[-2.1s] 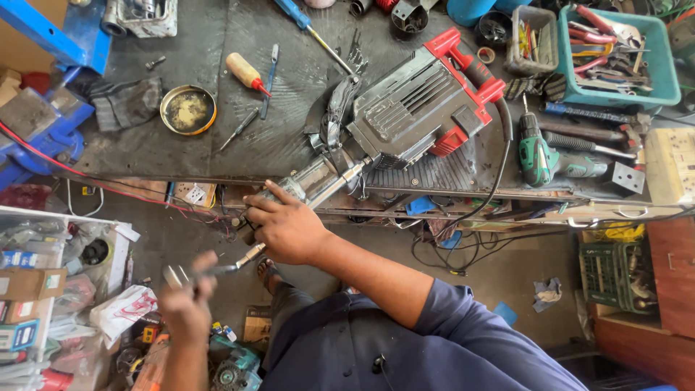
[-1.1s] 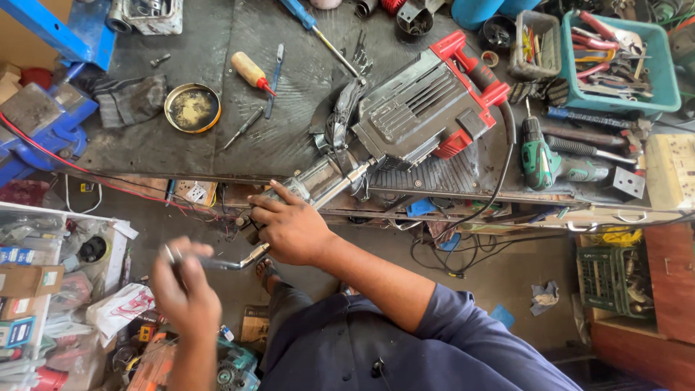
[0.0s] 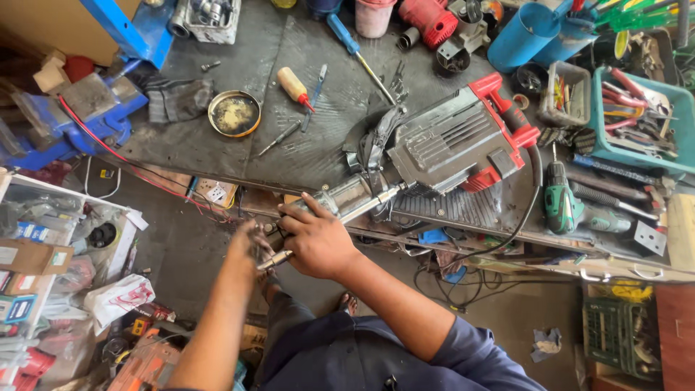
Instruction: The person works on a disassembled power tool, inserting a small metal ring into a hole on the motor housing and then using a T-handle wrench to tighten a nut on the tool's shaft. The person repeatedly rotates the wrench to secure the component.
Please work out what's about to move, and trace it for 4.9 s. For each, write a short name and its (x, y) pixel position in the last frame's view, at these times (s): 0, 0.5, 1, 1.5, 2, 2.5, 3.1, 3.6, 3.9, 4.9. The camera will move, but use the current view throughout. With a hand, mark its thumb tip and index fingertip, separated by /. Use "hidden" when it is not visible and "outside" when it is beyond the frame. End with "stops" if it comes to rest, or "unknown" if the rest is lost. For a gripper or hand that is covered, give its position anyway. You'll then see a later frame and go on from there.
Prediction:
L-shaped steel socket wrench: (300, 248) (301, 244) (303, 248) (301, 243) (289, 230) (317, 244) (331, 273) (398, 305) (423, 298) (403, 281)
small dark bolt: (210, 66) (210, 66) (210, 66) (210, 66) (210, 57) (211, 47) hidden hidden hidden (380, 204)
demolition hammer's black side handle: (377, 138) (377, 138) (377, 138) (377, 138) (377, 138) (377, 138) (377, 129) (420, 167) (426, 174) (412, 229)
left hand: (260, 203)/(269, 210) (241, 169)/(239, 178) (254, 190)/(240, 175) (245, 207)/(248, 200) (222, 55)/(216, 41) (221, 39)/(218, 33) (376, 119)/(377, 125) (398, 222)/(400, 215) (399, 229)/(405, 221) (382, 203)/(388, 196)
right hand: (294, 257)/(295, 249) (290, 253)/(295, 248) (293, 258)/(288, 248) (274, 245)/(281, 222) (259, 230)/(299, 194) (305, 239)/(316, 237) (355, 257)/(351, 256) (435, 297)/(422, 297) (456, 285)/(444, 285) (411, 260)/(394, 262)

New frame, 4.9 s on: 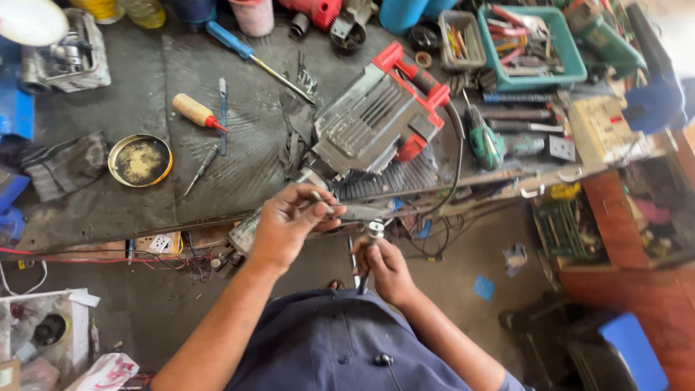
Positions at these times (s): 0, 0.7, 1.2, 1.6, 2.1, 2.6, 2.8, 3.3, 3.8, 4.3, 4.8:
L-shaped steel socket wrench: (367, 266) (302, 274) (277, 283) (266, 266) (225, 252) (230, 236) (239, 231) (246, 226) (234, 240) (245, 246) (232, 247)
small dark bolt: (321, 202) (294, 229) (278, 237) (320, 186) hidden hidden hidden hidden hidden hidden hidden
left hand: (320, 204)/(323, 195) (285, 235)/(290, 227) (266, 239)/(274, 228) (213, 313)/(229, 278) (202, 292)/(201, 287) (211, 263)/(205, 266) (215, 258)/(208, 263) (182, 250)/(197, 241) (159, 264)/(164, 242) (194, 271)/(233, 277) (156, 307)/(158, 301)
right hand: (367, 244)/(353, 251) (297, 268)/(296, 279) (274, 273)/(269, 285) (287, 235)/(268, 248) (251, 221)/(248, 209) (252, 247)/(256, 220) (251, 253)/(248, 235) (229, 295)/(207, 256) (222, 271)/(207, 261) (223, 272)/(212, 265) (220, 274)/(210, 269)

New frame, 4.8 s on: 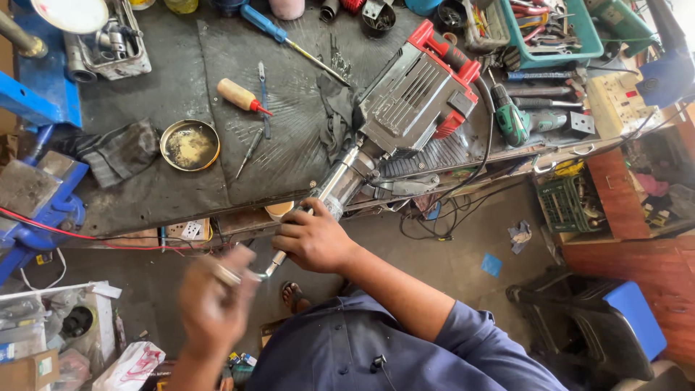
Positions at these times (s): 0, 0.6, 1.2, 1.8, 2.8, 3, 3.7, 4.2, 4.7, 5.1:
left hand: (250, 276)/(253, 270) (222, 227)/(253, 219) (287, 295)/(290, 280) (228, 218)/(249, 221) (269, 276)/(302, 267) (225, 227)/(260, 227) (308, 309)/(318, 283) (252, 242)/(276, 234) (247, 266)/(232, 257) (240, 251)/(238, 242)
right hand: (287, 249)/(278, 244) (291, 253)/(277, 242) (273, 259)/(264, 246) (275, 252)/(263, 243) (276, 253)/(261, 253) (278, 252)/(266, 253) (281, 248)/(265, 249) (282, 248)/(267, 247) (285, 253)/(268, 249) (285, 251)/(274, 244)

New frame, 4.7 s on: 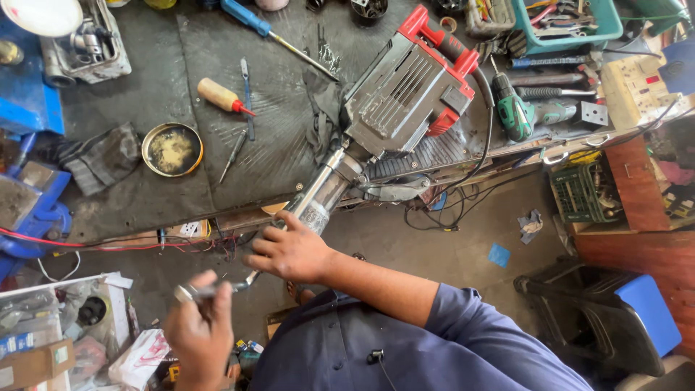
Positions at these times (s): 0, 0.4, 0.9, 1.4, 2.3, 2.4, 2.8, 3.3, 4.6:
left hand: (222, 278)/(208, 270) (211, 267)/(211, 256) (197, 274)/(207, 279) (276, 324)/(277, 329) (296, 260)/(297, 275) (274, 244)/(273, 262) (191, 221)/(196, 205) (288, 343)/(294, 322) (215, 229)/(227, 234)

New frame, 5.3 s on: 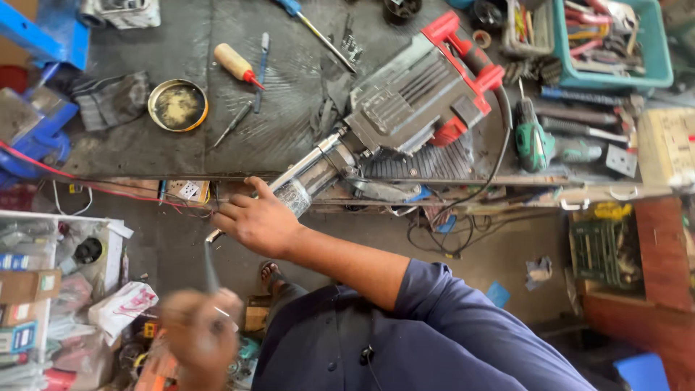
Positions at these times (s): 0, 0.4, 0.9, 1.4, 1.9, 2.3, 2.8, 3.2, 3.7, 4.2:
left hand: (227, 293)/(214, 286) (279, 277)/(284, 269) (231, 202)/(248, 205) (188, 161)/(198, 165) (189, 260)/(201, 255) (283, 265)/(286, 260) (227, 203)/(234, 202) (123, 159)/(129, 151) (281, 305)/(277, 298) (212, 204)/(228, 197)

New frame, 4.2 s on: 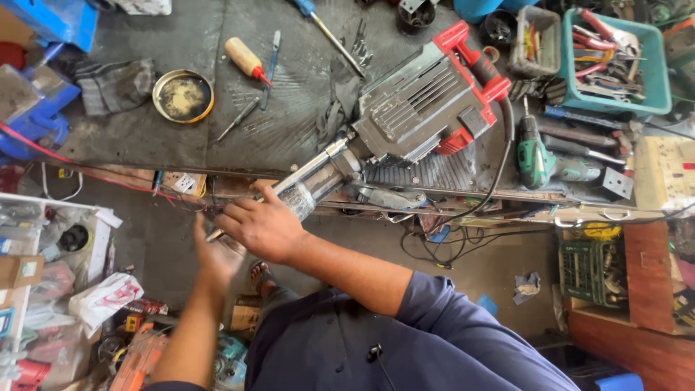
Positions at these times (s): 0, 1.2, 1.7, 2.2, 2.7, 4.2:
left hand: (212, 201)/(228, 194) (182, 199)/(229, 182) (192, 193)/(203, 189) (214, 187)/(223, 191) (192, 240)/(183, 238) (200, 176)/(211, 187)

